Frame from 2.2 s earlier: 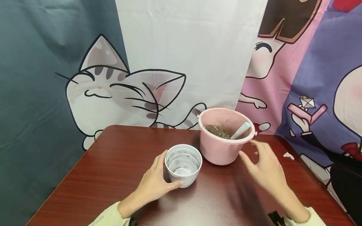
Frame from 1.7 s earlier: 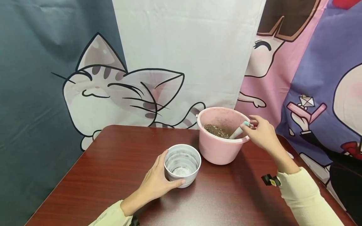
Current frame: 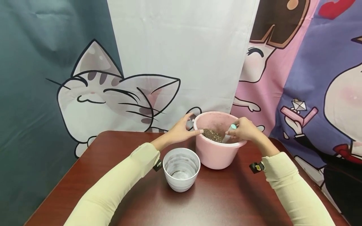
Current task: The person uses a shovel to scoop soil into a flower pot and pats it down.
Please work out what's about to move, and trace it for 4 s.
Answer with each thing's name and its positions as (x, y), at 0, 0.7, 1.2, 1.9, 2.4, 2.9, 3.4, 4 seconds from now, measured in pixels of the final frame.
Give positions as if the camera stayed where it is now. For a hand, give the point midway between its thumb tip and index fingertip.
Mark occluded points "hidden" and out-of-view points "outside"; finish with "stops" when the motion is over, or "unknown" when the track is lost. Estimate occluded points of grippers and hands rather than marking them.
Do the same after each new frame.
small light blue shovel: (227, 137) (226, 135) (225, 132) (224, 130) (222, 129) (222, 128) (224, 128) (228, 126)
right hand: (229, 133) (228, 131) (228, 127) (229, 123) (227, 123) (229, 121) (232, 120) (239, 118)

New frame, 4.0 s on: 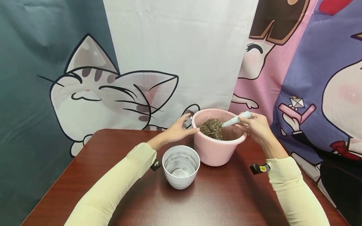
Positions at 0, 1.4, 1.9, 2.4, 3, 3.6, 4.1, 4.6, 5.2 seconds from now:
white ribbed flower pot: (181, 166) (198, 175) (211, 178) (215, 178) stops
small light blue shovel: (227, 124) (237, 125) (242, 125) (246, 126) (247, 136) (240, 159) (234, 165) (230, 167) (231, 163)
left hand: (194, 121) (191, 170) (203, 172) (207, 173) stops
right hand: (239, 116) (255, 118) (261, 118) (265, 119) (269, 128) (261, 150) (250, 155) (243, 152) (240, 149)

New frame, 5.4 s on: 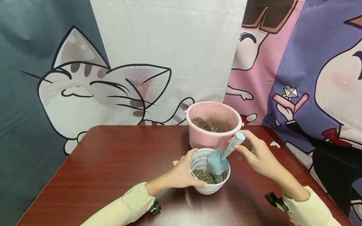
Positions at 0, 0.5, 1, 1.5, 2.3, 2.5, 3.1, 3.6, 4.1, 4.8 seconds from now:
small light blue shovel: (225, 156) (225, 154) (232, 130) (228, 113) (219, 113) (217, 114) (215, 116) (213, 119) (213, 119) (209, 120)
left hand: (203, 167) (202, 167) (197, 150) (188, 122) (193, 117) stops
right hand: (234, 141) (236, 137) (253, 114) (247, 101) (228, 102) (225, 102) (221, 105) (218, 109) (218, 109) (214, 112)

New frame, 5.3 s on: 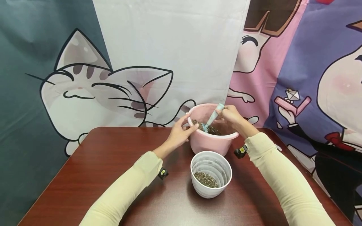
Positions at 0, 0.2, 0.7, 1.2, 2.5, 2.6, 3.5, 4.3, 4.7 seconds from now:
small light blue shovel: (210, 121) (210, 120) (208, 119) (208, 119) (212, 116) (213, 116) (223, 113) (231, 110) (235, 122)
left hand: (194, 119) (194, 119) (194, 119) (194, 118) (194, 118) (194, 118) (186, 129) (200, 163) (199, 165)
right hand: (216, 111) (215, 111) (213, 108) (214, 107) (224, 104) (224, 104) (239, 100) (252, 97) (257, 108)

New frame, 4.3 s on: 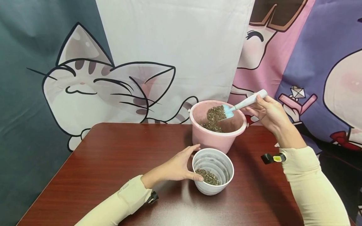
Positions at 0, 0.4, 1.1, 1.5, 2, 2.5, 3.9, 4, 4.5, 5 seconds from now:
small light blue shovel: (235, 108) (239, 121) (234, 148) (229, 153) (231, 155) (232, 142) (216, 113) (215, 114) (214, 114) (213, 116)
left hand: (202, 161) (201, 163) (201, 164) (201, 164) (201, 164) (199, 155) (193, 115) stops
right hand: (256, 95) (261, 106) (254, 133) (242, 137) (239, 136) (242, 118) (216, 100) (215, 101) (214, 101) (213, 106)

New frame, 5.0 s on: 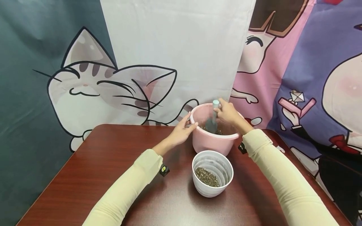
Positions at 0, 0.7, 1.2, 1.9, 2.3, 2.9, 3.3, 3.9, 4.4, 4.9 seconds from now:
small light blue shovel: (213, 119) (213, 122) (211, 123) (212, 122) (213, 120) (214, 120) (215, 119) (218, 116) (224, 113) (230, 111)
left hand: (194, 117) (194, 117) (194, 117) (194, 118) (194, 117) (194, 117) (194, 117) (191, 132) (200, 164) (200, 168)
right hand: (214, 108) (215, 109) (213, 113) (218, 111) (222, 108) (225, 108) (227, 106) (231, 102) (240, 99) (246, 97)

